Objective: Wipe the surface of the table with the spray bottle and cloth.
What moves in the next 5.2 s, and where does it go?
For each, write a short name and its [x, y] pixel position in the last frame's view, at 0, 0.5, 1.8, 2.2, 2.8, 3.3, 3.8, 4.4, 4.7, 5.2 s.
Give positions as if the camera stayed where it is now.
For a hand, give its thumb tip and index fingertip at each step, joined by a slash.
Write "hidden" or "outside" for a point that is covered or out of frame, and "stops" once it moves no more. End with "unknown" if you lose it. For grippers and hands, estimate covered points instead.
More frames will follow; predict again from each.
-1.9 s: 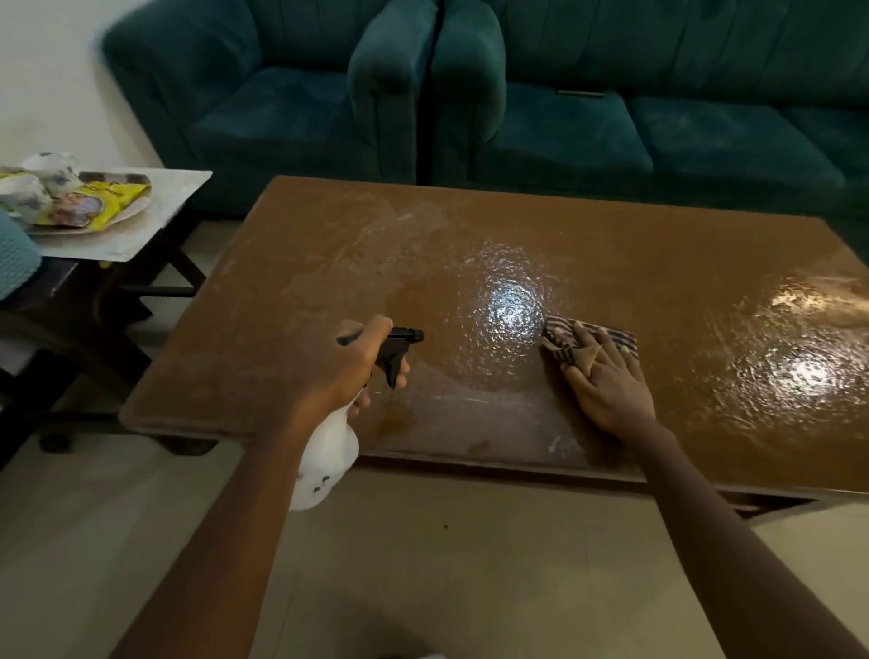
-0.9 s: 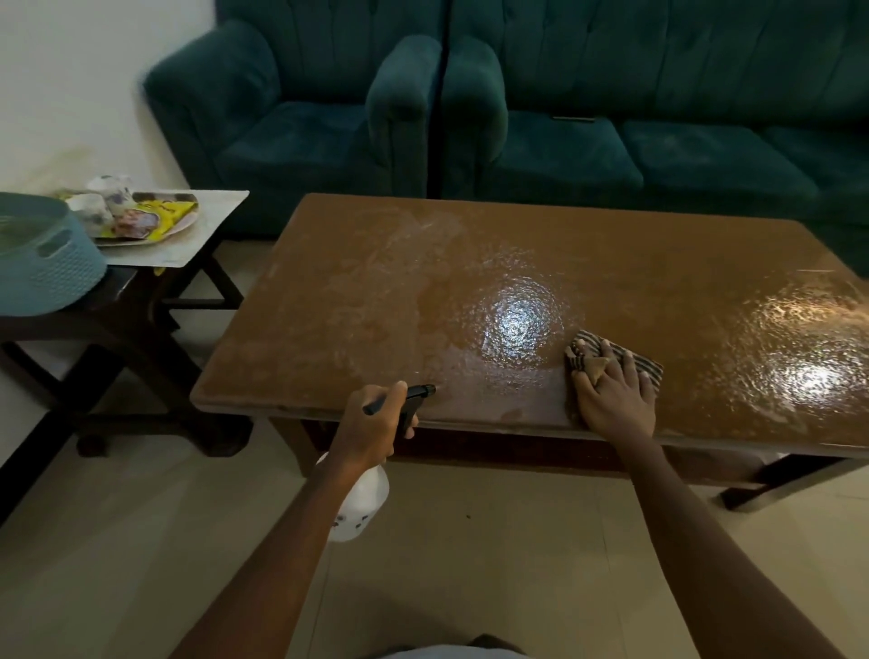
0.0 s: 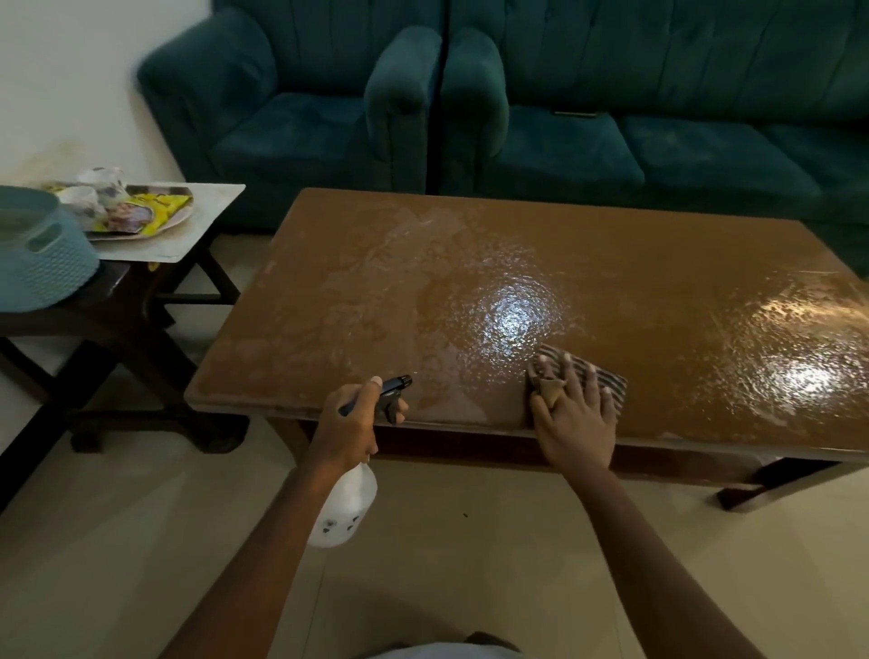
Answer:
white spray bottle with black trigger: [349, 482] [295, 507] [231, 435] [244, 385] [263, 364] [263, 340] [265, 307] [305, 270] [314, 273] [319, 267]
striped cloth: [577, 380] [505, 370] [396, 328] [475, 322] [459, 269] [371, 297] [412, 270] [472, 261] [492, 247] [494, 227]
left hand: [375, 375]/[401, 410] [320, 396]/[341, 439] [255, 318]/[290, 362] [288, 281]/[310, 329] [301, 266]/[316, 310] [280, 239]/[309, 281] [292, 213]/[314, 251] [339, 186]/[353, 225] [354, 195]/[360, 226] [349, 185]/[360, 217]
right hand: [533, 395]/[546, 358] [476, 391]/[473, 364] [372, 354]/[372, 322] [454, 341]/[457, 326] [435, 281]/[439, 259] [353, 324]/[340, 301] [382, 286]/[387, 261] [452, 272]/[458, 261] [472, 256]/[480, 247] [468, 231]/[478, 217]

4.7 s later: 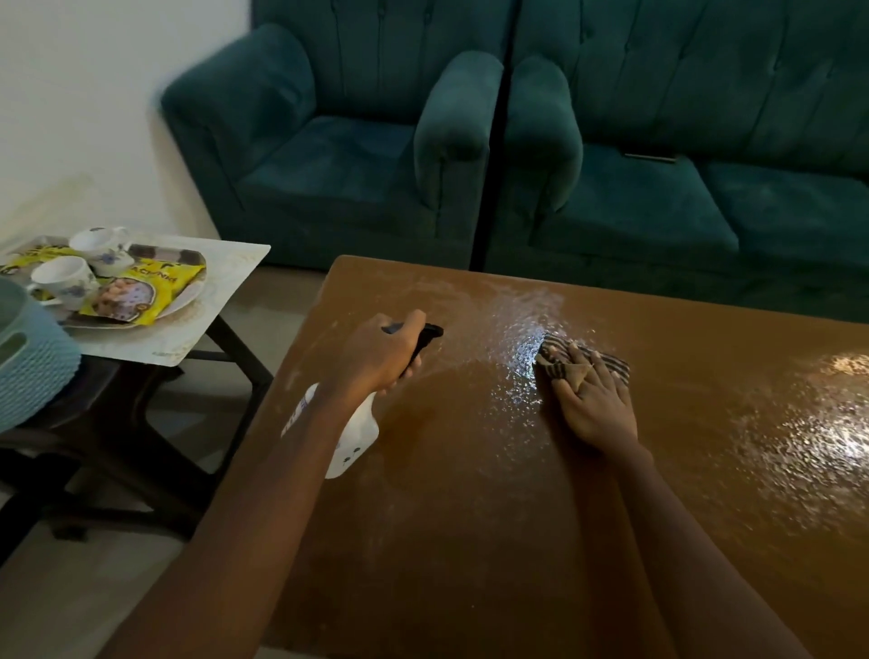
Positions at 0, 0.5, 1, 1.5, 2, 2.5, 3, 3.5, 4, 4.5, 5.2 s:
white spray bottle with black trigger: [354, 421] [362, 413] [382, 388] [387, 372] [351, 388] [351, 388] [357, 386] [322, 363] [278, 338] [264, 344] [238, 361]
striped cloth: [581, 365] [583, 335] [542, 352] [563, 298] [496, 285] [540, 308] [476, 297] [468, 295] [467, 294] [470, 282] [375, 285]
left hand: [415, 314]/[419, 350] [410, 300]/[420, 337] [422, 276]/[436, 320] [439, 271]/[443, 306] [380, 270]/[399, 310] [375, 271]/[398, 299] [380, 273]/[403, 298] [344, 253]/[373, 298] [328, 240]/[336, 279] [296, 247]/[314, 282] [256, 256]/[284, 292]
right hand: [557, 380]/[561, 358] [548, 339]/[559, 316] [521, 371]/[518, 346] [537, 304]/[544, 285] [469, 293]/[476, 277] [516, 319]/[520, 297] [450, 308]/[453, 287] [437, 302]/[447, 282] [443, 302]/[449, 280] [437, 281]/[452, 261] [367, 304]/[365, 280]

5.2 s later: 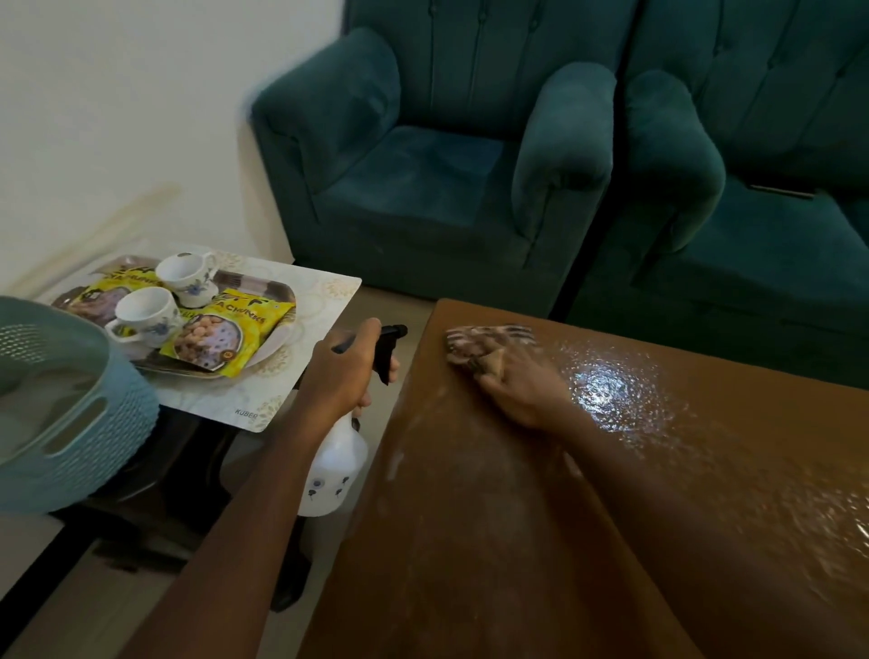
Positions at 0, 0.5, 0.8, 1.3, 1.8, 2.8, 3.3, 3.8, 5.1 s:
white spray bottle with black trigger: [338, 448] [340, 474] [353, 494] [366, 563] [310, 561] [216, 578] [210, 568] [242, 613] outside
striped cloth: [487, 347] [584, 381] [609, 403] [617, 417] [612, 435] [394, 435] [414, 426] [571, 477] [574, 489]
left hand: [368, 317]/[394, 359] [408, 346]/[420, 399] [438, 369]/[443, 413] [464, 415]/[461, 465] [391, 413]/[402, 459] [256, 410]/[293, 456] [285, 409]/[309, 453] [337, 455]/[348, 509] [295, 513]/[300, 570]
right hand: [479, 371]/[473, 336] [558, 399]/[558, 376] [581, 419]/[582, 396] [586, 432]/[586, 399] [575, 446]/[586, 411] [362, 466]/[364, 441] [394, 461]/[385, 416] [538, 501]/[538, 456] [536, 507]/[543, 457]

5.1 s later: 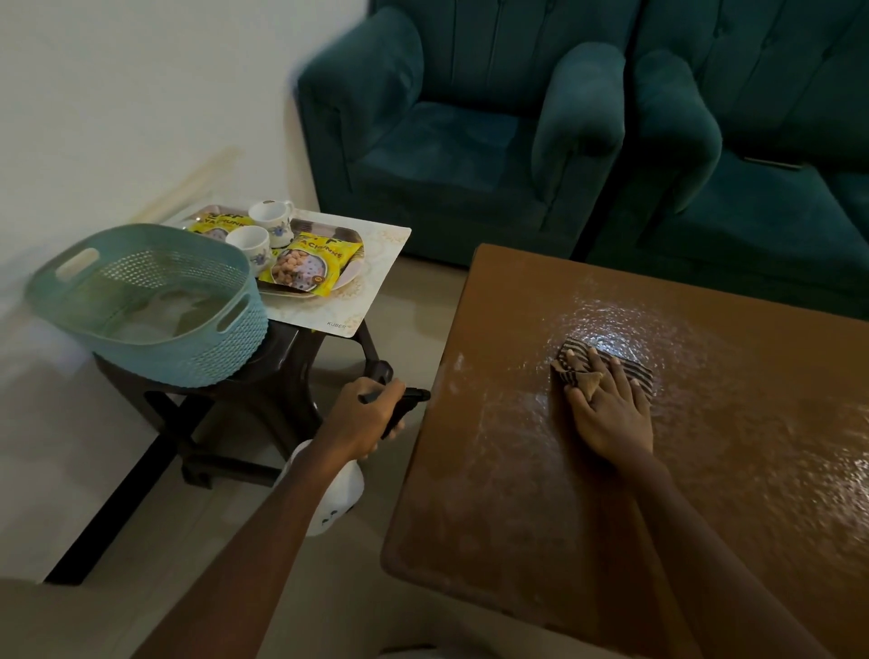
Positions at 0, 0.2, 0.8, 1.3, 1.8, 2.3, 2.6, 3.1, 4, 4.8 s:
white spray bottle with black trigger: [335, 482] [331, 483] [315, 479] [361, 459] [370, 565] [324, 637] [312, 657] outside outside [258, 657]
striped cloth: [600, 372] [555, 353] [494, 385] [558, 389] [609, 463] [618, 490] [614, 491] [614, 491] [419, 523] [428, 519]
left hand: [398, 377]/[403, 419] [380, 369]/[398, 410] [346, 361]/[372, 398] [420, 346]/[435, 391] [426, 420]/[444, 468] [411, 490]/[417, 545] [399, 503]/[403, 563] [393, 519]/[406, 570] [273, 499]/[311, 539] [280, 489]/[325, 527]
right hand: [571, 386]/[574, 353] [523, 364]/[528, 331] [485, 416]/[472, 380] [538, 415]/[531, 374] [575, 490]/[575, 438] [577, 507]/[586, 458] [579, 507]/[587, 457] [580, 505]/[590, 458] [386, 580]/[377, 520] [372, 576]/[384, 506]

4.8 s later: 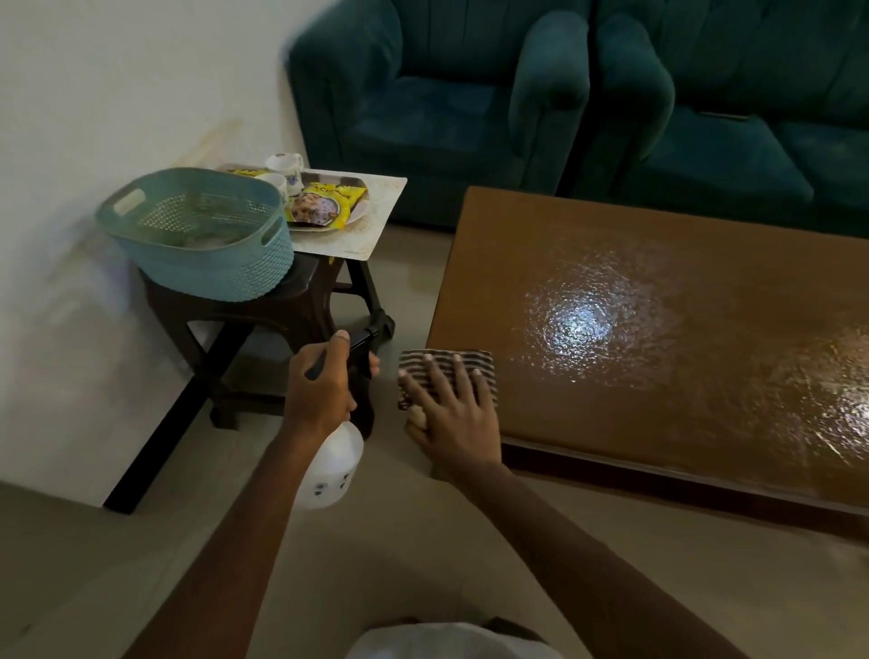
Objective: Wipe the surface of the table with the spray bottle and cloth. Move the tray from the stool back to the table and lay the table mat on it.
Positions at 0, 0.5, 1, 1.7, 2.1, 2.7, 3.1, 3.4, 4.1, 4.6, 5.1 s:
white spray bottle with black trigger: [333, 451] [366, 447] [411, 415] [459, 359] [485, 339] [482, 345] [480, 344] [479, 341] [467, 347] stops
striped cloth: [447, 380] [528, 417] [532, 356] [558, 351] [546, 348] [557, 361] [555, 365] [548, 363] [552, 354] [566, 357] [566, 357]
left hand: [338, 334]/[372, 366] [378, 329]/[409, 364] [428, 296]/[458, 332] [465, 245]/[493, 279] [502, 247]/[499, 261] [501, 290]/[489, 261] [499, 289]/[486, 264] [494, 291]/[483, 265] [438, 317]/[436, 244] [496, 45]/[463, 21] outside
right hand: [406, 422]/[410, 376] [526, 471]/[506, 411] [507, 376]/[506, 339] [534, 364]/[533, 329] [524, 357]/[526, 322] [527, 369]/[527, 331] [522, 370]/[526, 329] [523, 372]/[525, 331] [576, 301]/[571, 298] [566, 56]/[548, 76] [341, 1]/outside

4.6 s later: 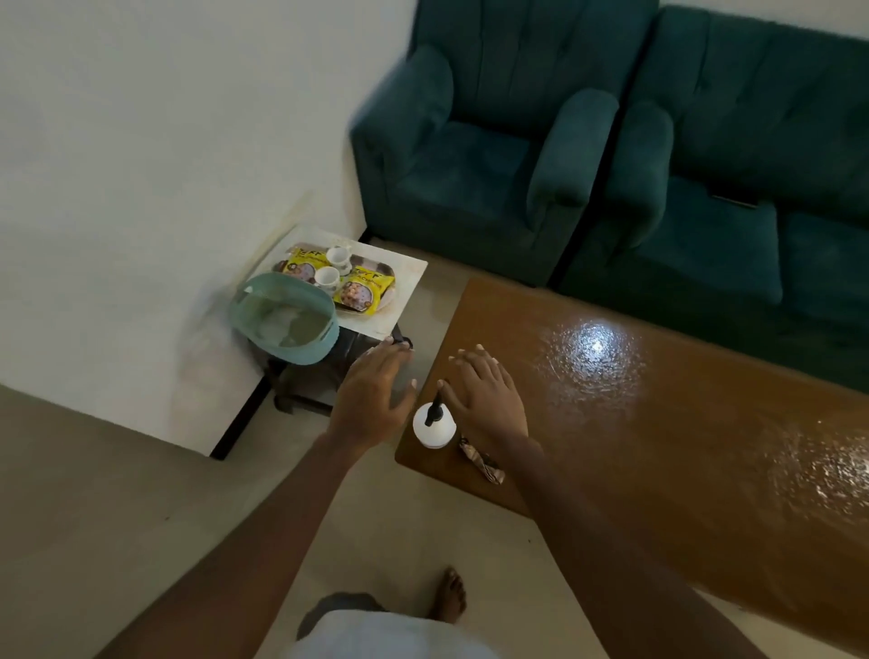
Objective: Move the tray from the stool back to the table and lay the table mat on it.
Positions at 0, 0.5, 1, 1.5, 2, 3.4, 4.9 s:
tray with cups and yellow packets: [337, 280] [337, 280] [337, 280] [337, 280] [337, 280] [418, 283] [477, 322]
left hand: [411, 382]/[408, 350] [322, 320]/[316, 289] [287, 269]/[282, 241] [294, 237]/[286, 222] [306, 240]/[292, 234] [389, 265]/[372, 250] [405, 280]/[398, 271]
right hand: [443, 381]/[451, 359] [360, 324]/[376, 298] [329, 277]/[342, 255] [334, 261]/[347, 246] [363, 271]/[375, 265] [465, 292]/[482, 289] [452, 296]/[456, 288]

